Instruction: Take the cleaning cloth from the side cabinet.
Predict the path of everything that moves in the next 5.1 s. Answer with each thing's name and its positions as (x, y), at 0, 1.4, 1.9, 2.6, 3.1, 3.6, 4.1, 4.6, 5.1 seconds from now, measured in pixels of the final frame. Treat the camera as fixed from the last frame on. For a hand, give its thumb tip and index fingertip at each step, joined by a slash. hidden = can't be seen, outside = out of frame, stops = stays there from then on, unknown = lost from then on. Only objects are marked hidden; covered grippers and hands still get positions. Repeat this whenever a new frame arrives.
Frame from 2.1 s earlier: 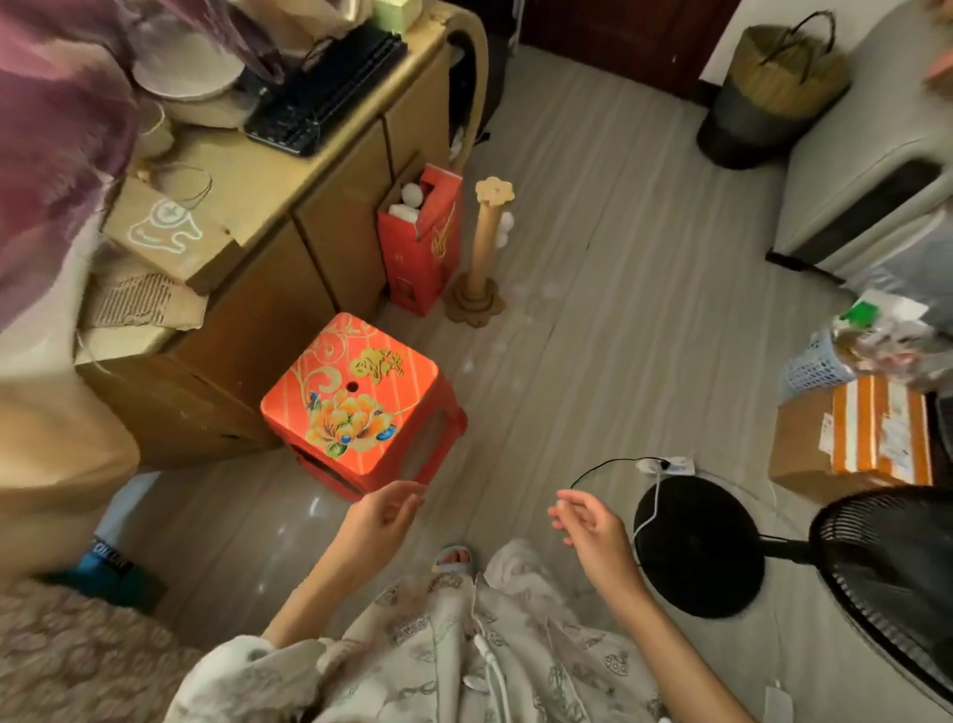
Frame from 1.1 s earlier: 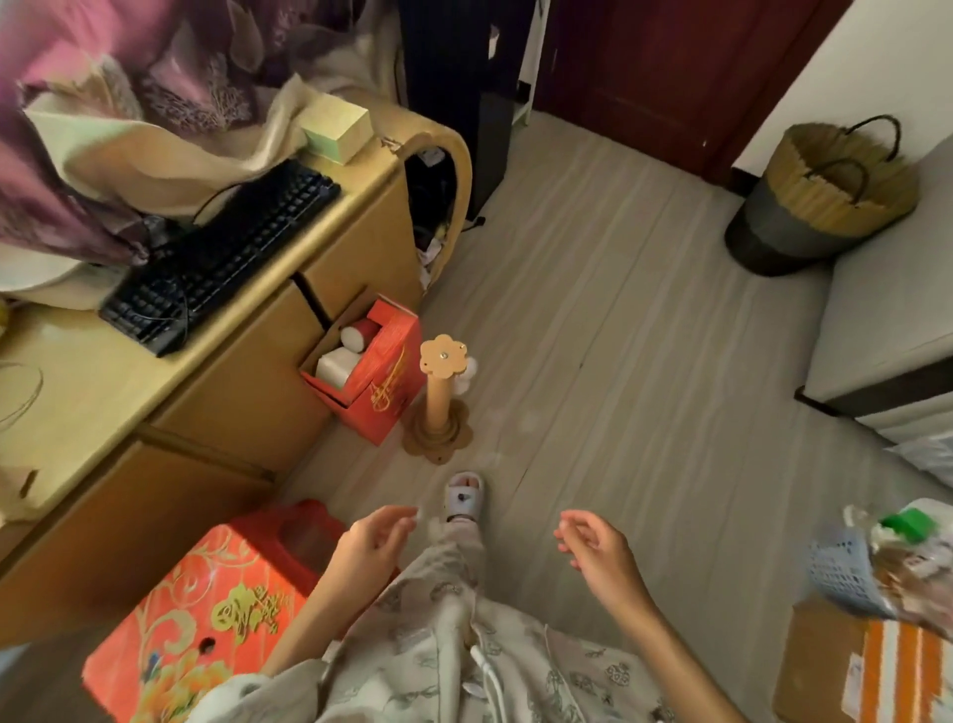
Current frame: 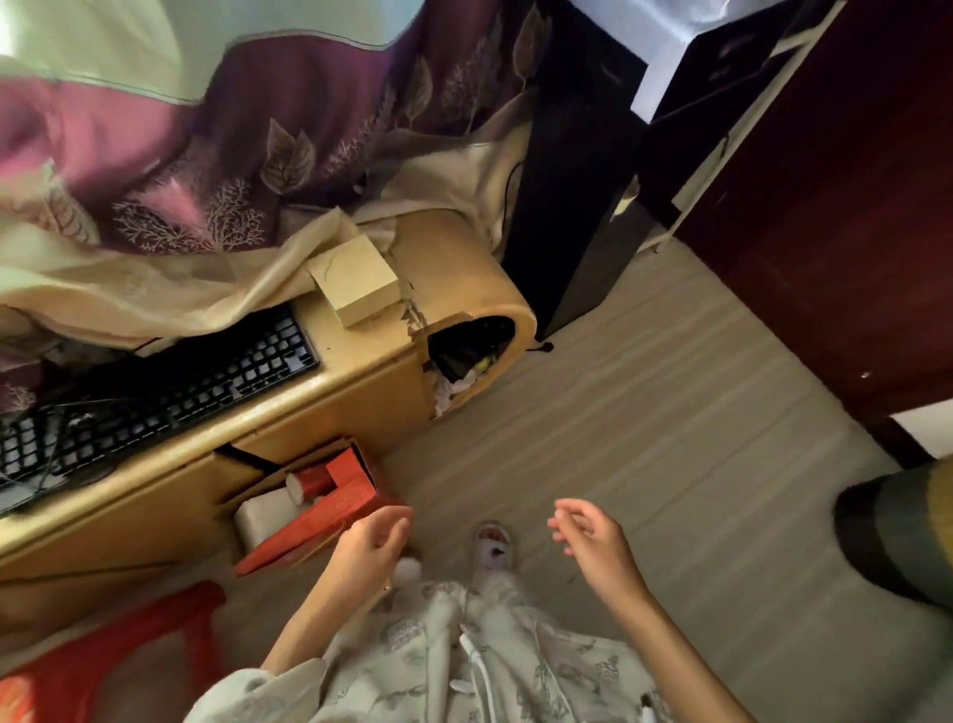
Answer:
small white cleaning cloth: hidden hidden hidden hidden (343, 263) (343, 263) (351, 255) (416, 245) (408, 277)
small tan flip-lid box: (354, 279) (354, 279) (359, 288) (368, 298) (357, 262) (351, 252) (360, 261) (369, 294) (369, 294)
left hand: (404, 519)/(415, 514) (340, 306)/(320, 305) (346, 307)/(340, 323) (345, 308)/(351, 325) (309, 241)/(312, 240) (293, 200)/(297, 211) (297, 214)/(303, 220) (345, 308)/(336, 307) (334, 361)/(325, 364)
right hand: (555, 514)/(551, 510) (393, 274)/(395, 270) (388, 285)/(397, 284) (399, 288)/(412, 294) (414, 264)/(405, 274) (380, 307)/(386, 290) (376, 271)/(376, 266) (439, 266)/(435, 260) (420, 291)/(415, 295)

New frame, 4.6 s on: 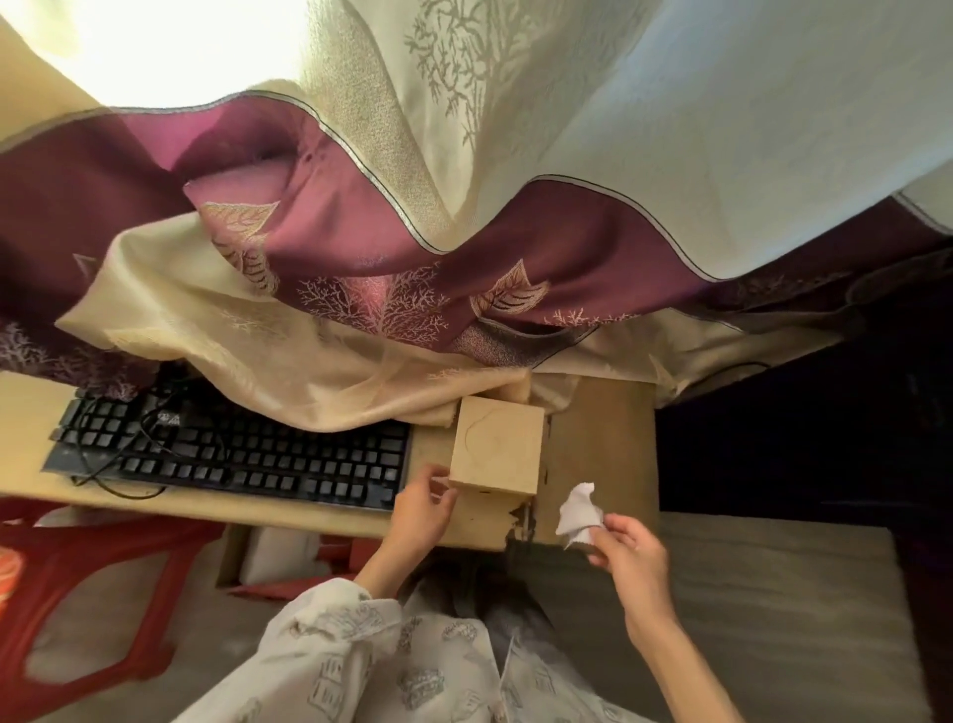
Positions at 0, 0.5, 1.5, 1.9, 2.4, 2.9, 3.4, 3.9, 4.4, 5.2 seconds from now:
small white cleaning cloth: (579, 514) (542, 578) outside outside outside outside outside outside outside outside
left hand: (458, 487)/(450, 469) (405, 552)/(397, 533) outside outside outside outside outside outside outside outside
right hand: (591, 528)/(591, 515) (546, 564)/(538, 566) outside outside outside outside outside outside outside outside

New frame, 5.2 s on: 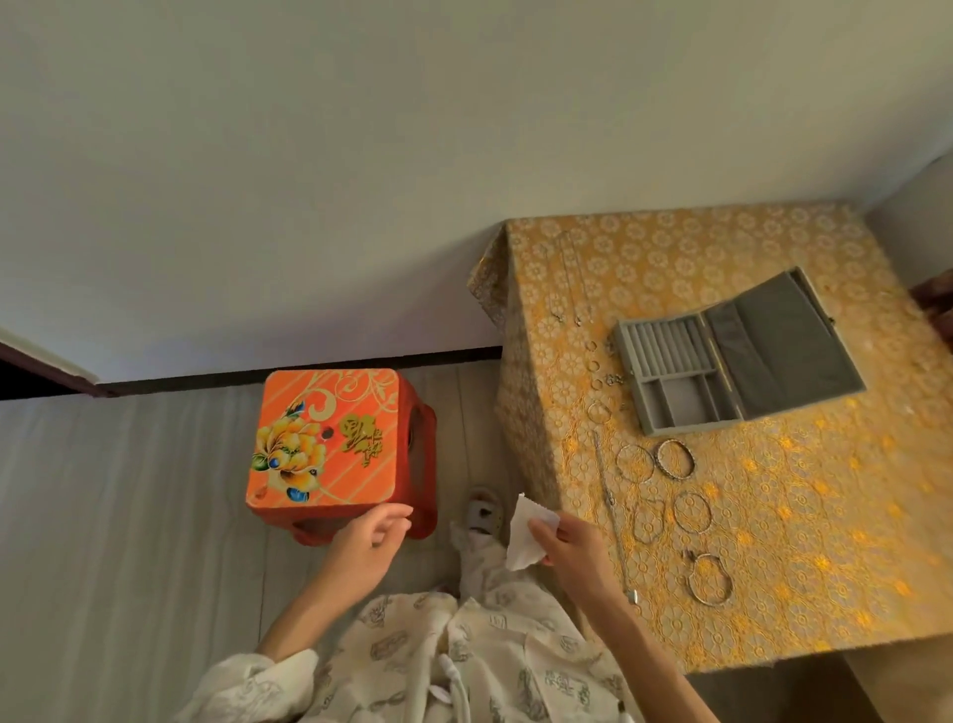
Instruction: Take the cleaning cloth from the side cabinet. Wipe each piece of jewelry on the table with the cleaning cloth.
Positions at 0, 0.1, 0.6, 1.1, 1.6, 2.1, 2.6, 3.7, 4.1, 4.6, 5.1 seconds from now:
small white cleaning cloth: (529, 532) (532, 500) (576, 393) (603, 362) (593, 332) (613, 351) (616, 356) (624, 297) (606, 292) (588, 313) (566, 322)
thin silver pendant necklace: (581, 280) (581, 280) (581, 280) (581, 280) (581, 280) (581, 280) (579, 275) (622, 283) (624, 285) (614, 307) (593, 315)
left hand: (404, 522)/(418, 513) (409, 491)/(421, 483) (482, 329)/(493, 325) (509, 304)/(520, 304) (569, 271)/(575, 279) (579, 301)/(591, 299) (589, 309)/(595, 307) (627, 275)/(621, 275) (619, 281)/(617, 284) (611, 304)/(611, 306) (590, 309)/(589, 312)
right hand: (530, 523)/(532, 540) (534, 491)/(533, 507) (580, 384)/(574, 403) (609, 355)/(600, 360) (602, 327)/(588, 341) (622, 357)/(623, 350) (623, 354)/(622, 348) (635, 297)/(628, 289) (618, 301)/(621, 296) (602, 301)/(599, 291) (577, 306)/(579, 306)

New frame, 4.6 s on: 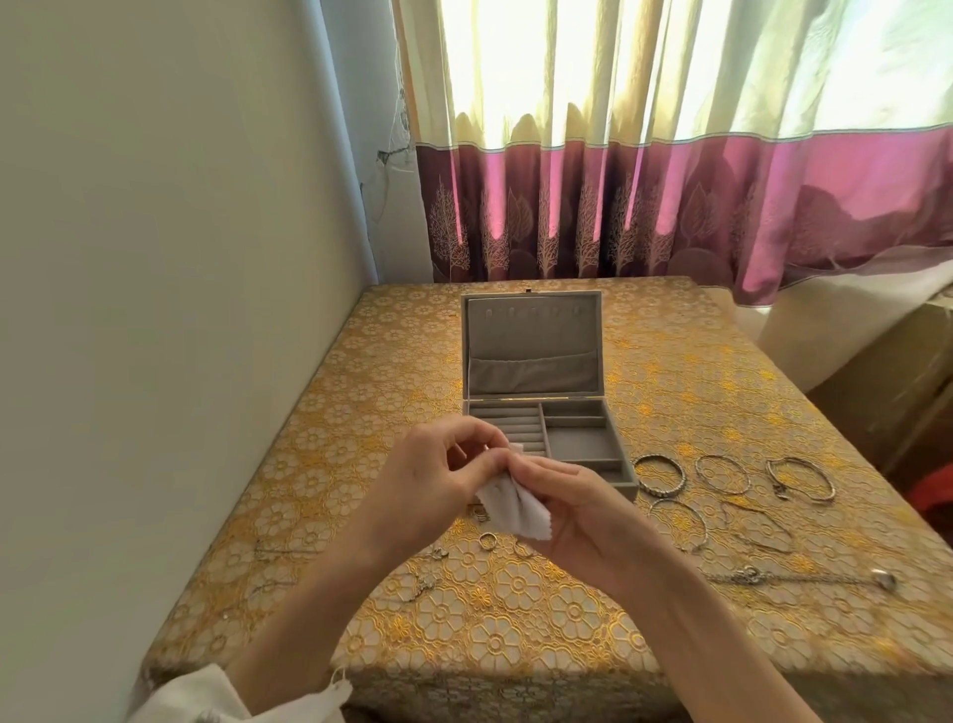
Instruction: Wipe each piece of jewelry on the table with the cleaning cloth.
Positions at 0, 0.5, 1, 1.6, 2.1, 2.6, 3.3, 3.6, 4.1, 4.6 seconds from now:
small white cleaning cloth: (515, 501) (524, 550) (528, 547) (528, 571) (532, 573) (540, 570) (516, 552) (506, 567) (517, 559) (531, 574)
thin silver pendant necklace: (503, 458) (501, 499) (506, 508) (511, 526) (496, 547) (465, 537) (490, 499) (504, 496) (503, 510) (503, 518)
left hand: (515, 451)/(517, 454) (503, 495)/(506, 500) (508, 510)/(510, 510) (508, 516)/(516, 528) (498, 538)/(507, 541) (469, 503)/(483, 515) (487, 489)/(498, 495) (501, 483)/(514, 489) (498, 496)/(505, 515) (502, 518)/(503, 535)
right hand: (508, 464)/(473, 471) (504, 513)/(490, 516) (527, 500)/(501, 517) (505, 538)/(499, 553) (506, 537)/(509, 557) (537, 541)/(512, 541) (525, 527)/(500, 511) (501, 532)/(467, 507) (503, 522)/(495, 532) (503, 550)/(494, 559)

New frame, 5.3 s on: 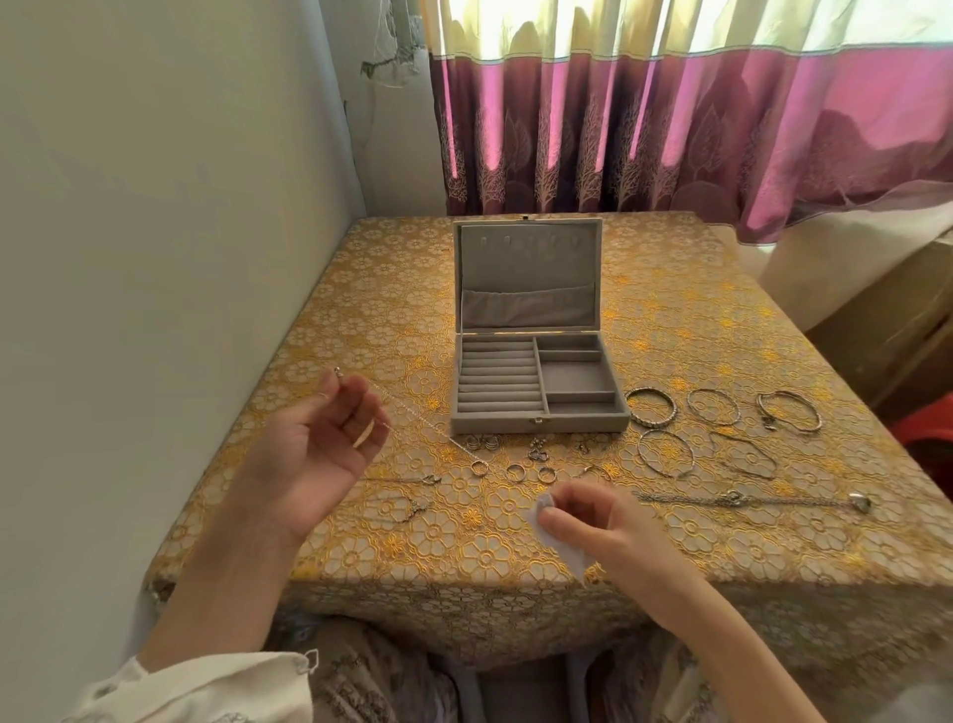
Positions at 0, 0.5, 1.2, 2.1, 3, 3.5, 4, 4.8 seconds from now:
small white cleaning cloth: (558, 537) (577, 525) (535, 459) (514, 488) (519, 493) (563, 503) (566, 514) (590, 393)
thin silver pendant necklace: (432, 428) (418, 437) (484, 420) (492, 451) (499, 463) (468, 442) (477, 434) (515, 340)
left hand: (342, 371)/(347, 375) (384, 385)/(391, 378) (453, 407)/(482, 379) (488, 457)/(504, 434) (492, 461)/(505, 465) (387, 390)/(401, 401) (364, 376)/(384, 373) (533, 271)/(550, 271)
right hand: (532, 514)/(536, 529) (562, 492)/(555, 504) (532, 430)/(515, 421) (492, 446)/(488, 462) (500, 477)/(495, 477) (552, 500)/(552, 513) (546, 501)/(547, 517) (572, 374)/(537, 348)

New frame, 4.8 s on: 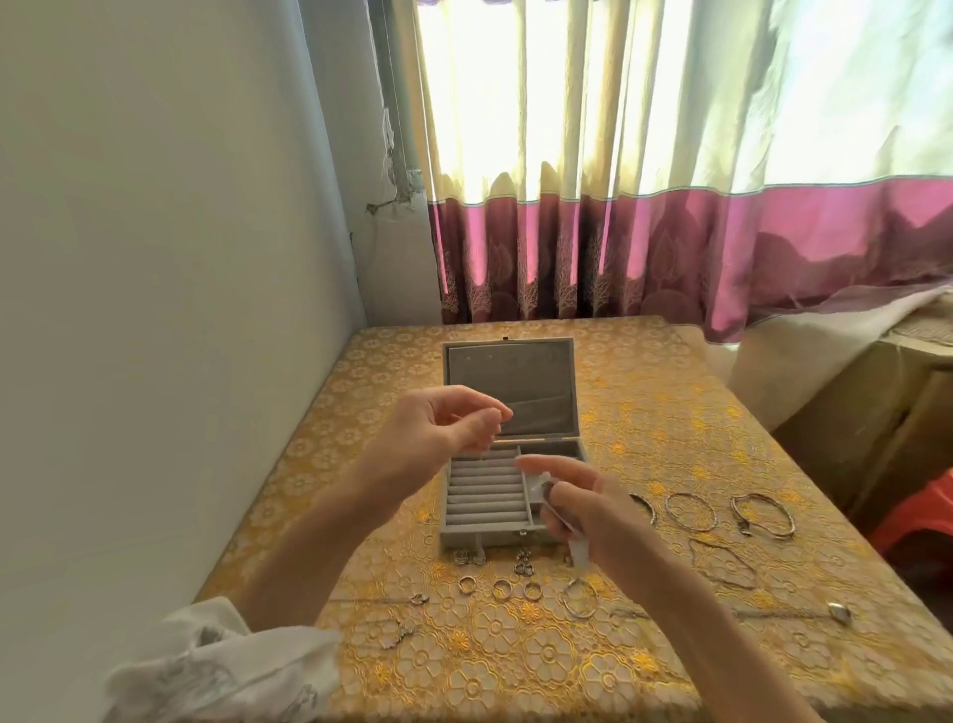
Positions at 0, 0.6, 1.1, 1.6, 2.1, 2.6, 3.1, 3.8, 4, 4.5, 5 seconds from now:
small white cleaning cloth: (560, 514) (526, 404) (510, 352) (511, 361) (500, 346) (515, 381) (529, 396) (504, 550) (494, 579) (486, 599) (470, 614)
thin silver pendant necklace: (485, 477) (489, 384) (484, 361) (488, 365) (483, 358) (488, 371) (489, 380) stops
left hand: (500, 415)/(514, 414) (466, 365)/(479, 362) (480, 366)/(488, 361) (490, 381)/(494, 365) (489, 387)/(490, 365) (486, 391)/(492, 382) (491, 409)/(495, 382) (489, 531)/(488, 529) (478, 545)/(475, 551) (453, 574)/(451, 582) (478, 592)/(475, 590)
right hand: (543, 496)/(511, 473) (509, 378)/(510, 389) (484, 347)/(499, 351) (493, 349)/(501, 362) (482, 334)/(495, 345) (496, 372)/(502, 380) (509, 394)/(509, 383) (498, 529)/(468, 518) (479, 561)/(476, 544) (501, 580)/(507, 585) (499, 622)/(455, 599)

